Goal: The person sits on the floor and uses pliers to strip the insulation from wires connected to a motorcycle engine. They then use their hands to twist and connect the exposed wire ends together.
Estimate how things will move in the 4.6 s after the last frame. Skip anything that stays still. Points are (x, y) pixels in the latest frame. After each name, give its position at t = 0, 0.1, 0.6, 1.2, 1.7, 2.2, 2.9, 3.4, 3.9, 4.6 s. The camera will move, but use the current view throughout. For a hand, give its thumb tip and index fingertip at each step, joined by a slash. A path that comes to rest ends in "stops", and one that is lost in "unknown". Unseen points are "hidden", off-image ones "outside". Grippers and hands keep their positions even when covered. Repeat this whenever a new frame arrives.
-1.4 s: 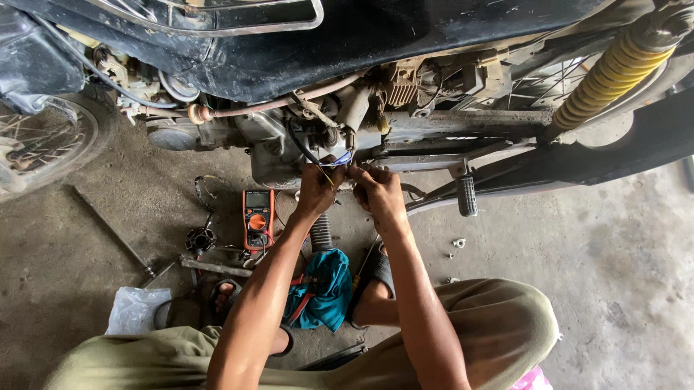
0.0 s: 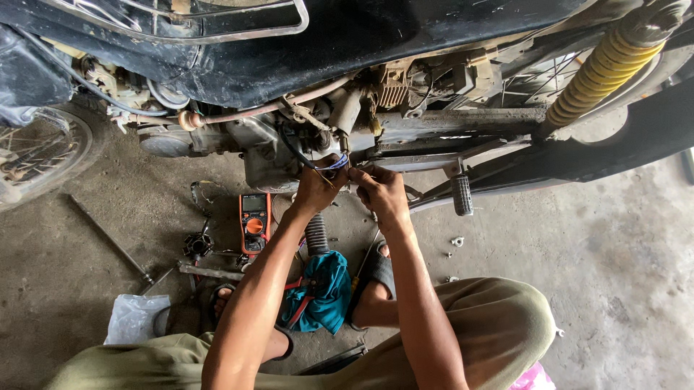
left hand: (357, 164)/(346, 178) (357, 164)/(346, 177) (352, 165)/(345, 176) (309, 236)/(305, 224) (229, 286)/(228, 274) (219, 305)/(230, 290) (303, 271)/(299, 265) (323, 177)/(315, 180) (308, 178)/(312, 179) (315, 179)/(318, 177)
right hand: (351, 173)/(351, 183) (351, 174)/(352, 182) (352, 173)/(354, 181) (347, 227)/(352, 236) (298, 259)/(302, 256) (304, 240)/(310, 242) (333, 260)/(340, 254) (335, 203)/(341, 199) (312, 195)/(319, 193) (332, 195)/(337, 192)

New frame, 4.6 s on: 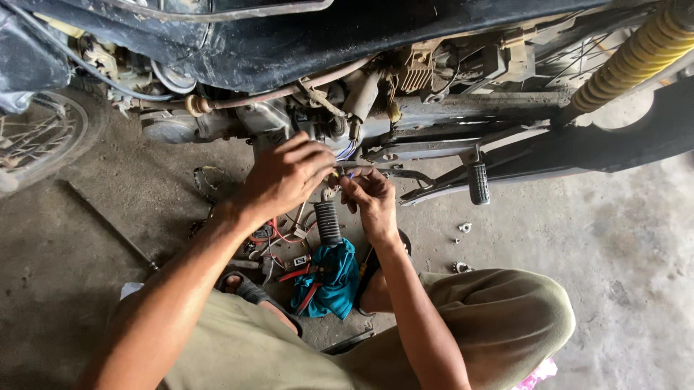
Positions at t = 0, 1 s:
right hand: (344, 187)/(348, 183) (364, 181)/(366, 182)

